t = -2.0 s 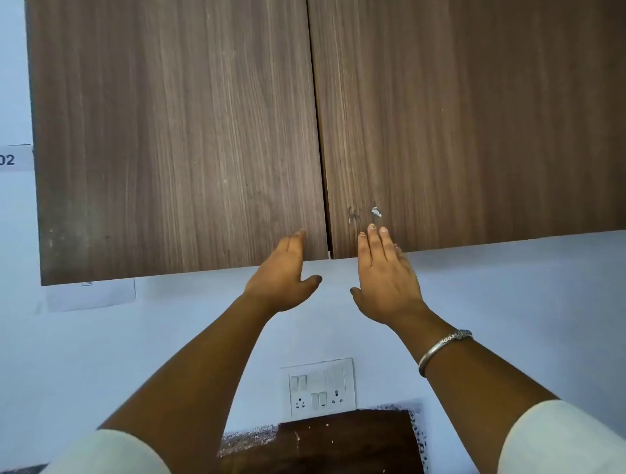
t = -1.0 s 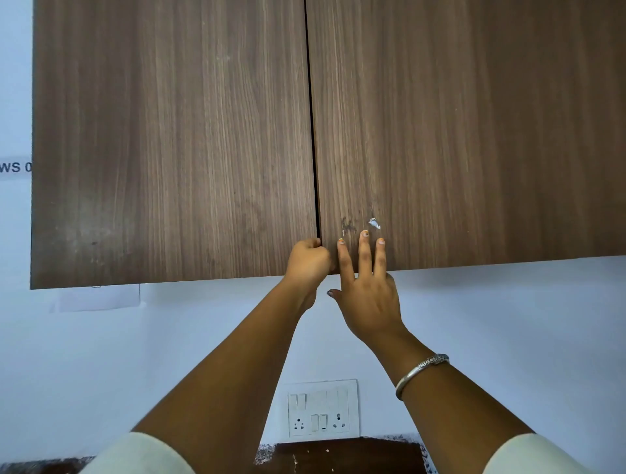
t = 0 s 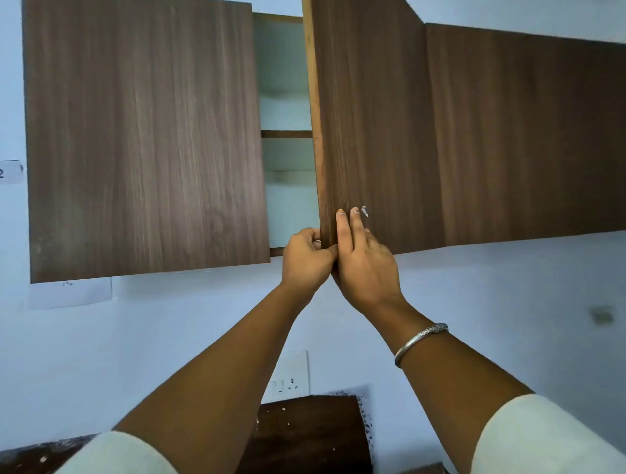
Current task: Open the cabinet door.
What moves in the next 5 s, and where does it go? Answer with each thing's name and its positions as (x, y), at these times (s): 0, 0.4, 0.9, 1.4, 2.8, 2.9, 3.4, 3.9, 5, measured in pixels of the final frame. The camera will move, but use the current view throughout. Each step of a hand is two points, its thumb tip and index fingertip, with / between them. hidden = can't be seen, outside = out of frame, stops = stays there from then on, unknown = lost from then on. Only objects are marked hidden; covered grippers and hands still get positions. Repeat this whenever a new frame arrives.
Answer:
wooden cabinet door hinged on the right: (377, 127) (418, 103) (509, 65) (566, 80) (429, 165) (429, 165) (429, 165) (429, 165) hidden
wooden cabinet door hinged on the left: (147, 137) (147, 137) (147, 137) (147, 137) (147, 137) (147, 137) (147, 137) (161, 160) outside
left hand: (337, 248)/(335, 244) (406, 242)/(400, 236) (551, 229)/(563, 218) outside (277, 291)/(265, 243) (260, 288)/(253, 242) (254, 279)/(246, 238) (258, 266)/(250, 218) outside
right hand: (337, 263)/(344, 216) (400, 259)/(394, 199) (522, 244)/(531, 192) outside (269, 286)/(287, 242) (259, 278)/(280, 241) (249, 254)/(273, 233) (252, 238)/(256, 239) outside

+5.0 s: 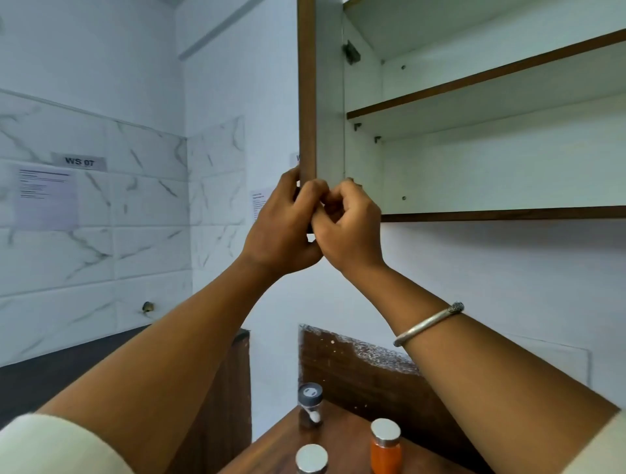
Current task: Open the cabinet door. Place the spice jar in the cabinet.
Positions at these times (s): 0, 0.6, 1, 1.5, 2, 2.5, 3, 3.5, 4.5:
wooden cabinet door hinged on the left: (321, 98) (286, 130) (278, 170) stops
grey-lidded garam masala jar: hidden hidden outside outside outside outside outside outside (411, 470)
left hand: (329, 225)/(326, 194) (197, 237)/(194, 209) (199, 276)/(198, 237) (206, 416)/(218, 375) outside outside outside outside/(253, 462) (401, 464)/(391, 423)
right hand: (316, 202)/(326, 210) (185, 224)/(205, 203) (186, 260)/(208, 225) (202, 398)/(226, 366) outside/(228, 465) outside outside outside outside/(440, 448)

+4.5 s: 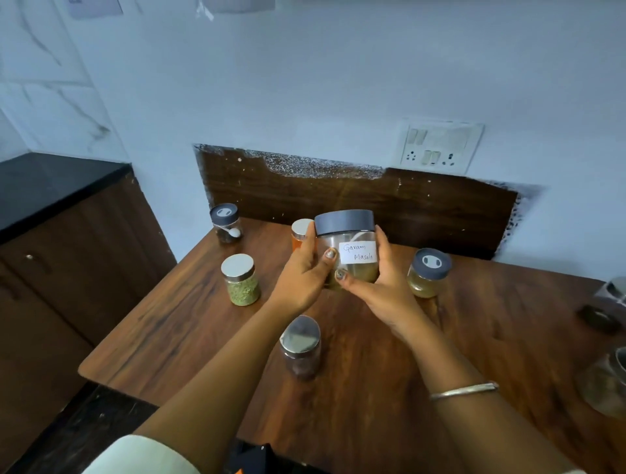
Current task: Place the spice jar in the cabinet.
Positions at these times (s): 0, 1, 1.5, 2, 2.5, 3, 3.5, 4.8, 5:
grey-lidded garam masala jar: (347, 248) (315, 118) outside outside outside outside outside hidden hidden
left hand: (334, 247)/(322, 213) (315, 162)/(294, 95) (295, 12)/outside outside outside outside outside (303, 257)/(302, 213) (308, 316)/(306, 260)
right hand: (326, 276)/(369, 225) (322, 161)/(361, 92) (299, 12)/outside outside outside outside outside (299, 263)/(303, 227) (302, 305)/(302, 275)

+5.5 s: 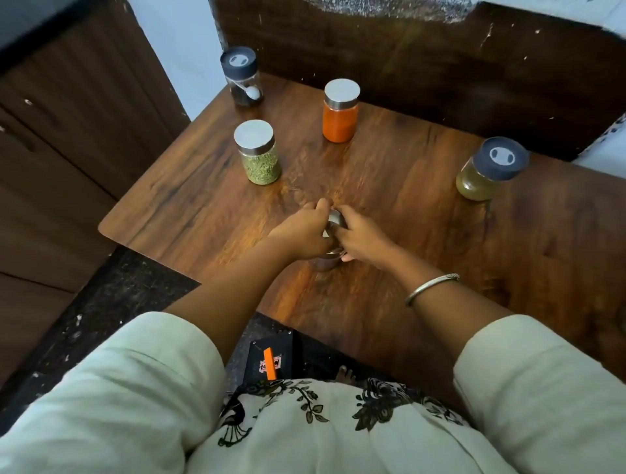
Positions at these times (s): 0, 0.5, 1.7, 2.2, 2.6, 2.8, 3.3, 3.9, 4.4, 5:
steel-lidded black pepper jar: (330, 240) (334, 182) (374, 30) outside hidden hidden hidden hidden hidden hidden
left hand: (339, 243)/(329, 208) (332, 162)/(314, 124) (359, 62)/outside outside unknown
right hand: (327, 222)/(327, 211) (360, 148)/(350, 151) (358, 86)/(416, 0) outside unknown

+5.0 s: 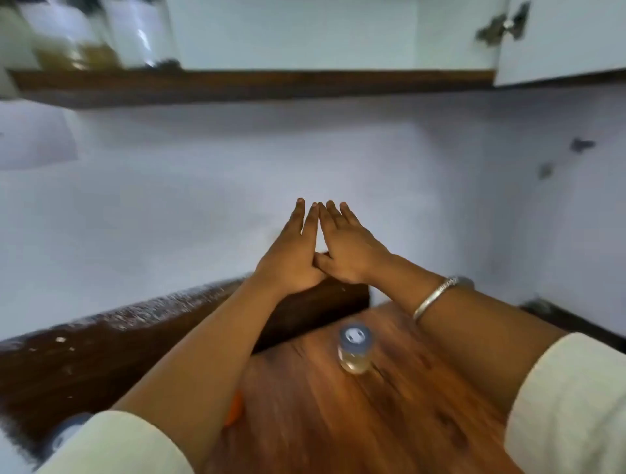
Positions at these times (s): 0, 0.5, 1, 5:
steel-lidded cinnamon jar: hidden (603, 380) (603, 380) (306, 246)
left hand: (330, 265)/(316, 199) (480, 396)/(448, 329) (612, 421)/(564, 361) unknown
right hand: (309, 253)/(320, 202) (457, 368)/(456, 326) (582, 388)/(575, 349) (324, 297)/(335, 223)

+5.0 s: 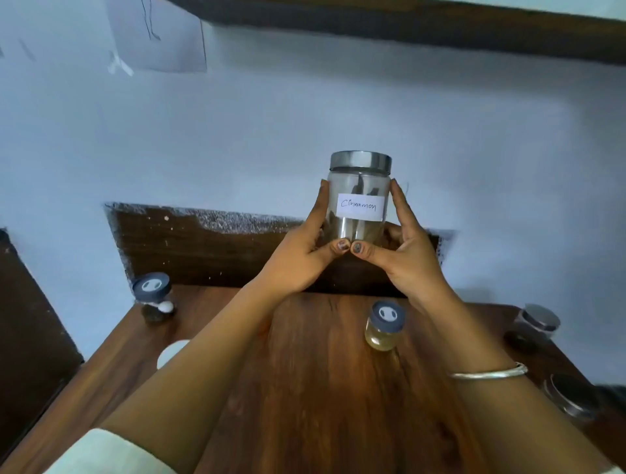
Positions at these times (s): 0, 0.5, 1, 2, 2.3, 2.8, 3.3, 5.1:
steel-lidded cinnamon jar: (358, 198) (381, 19) outside outside outside outside outside hidden
steel-lidded clear spice jar: (567, 403) hidden hidden hidden hidden hidden hidden (482, 323)
right hand: (349, 246)/(392, 181) (371, 70)/outside outside outside outside (333, 74)/outside (443, 244)/(465, 202) (489, 303)/(477, 303)

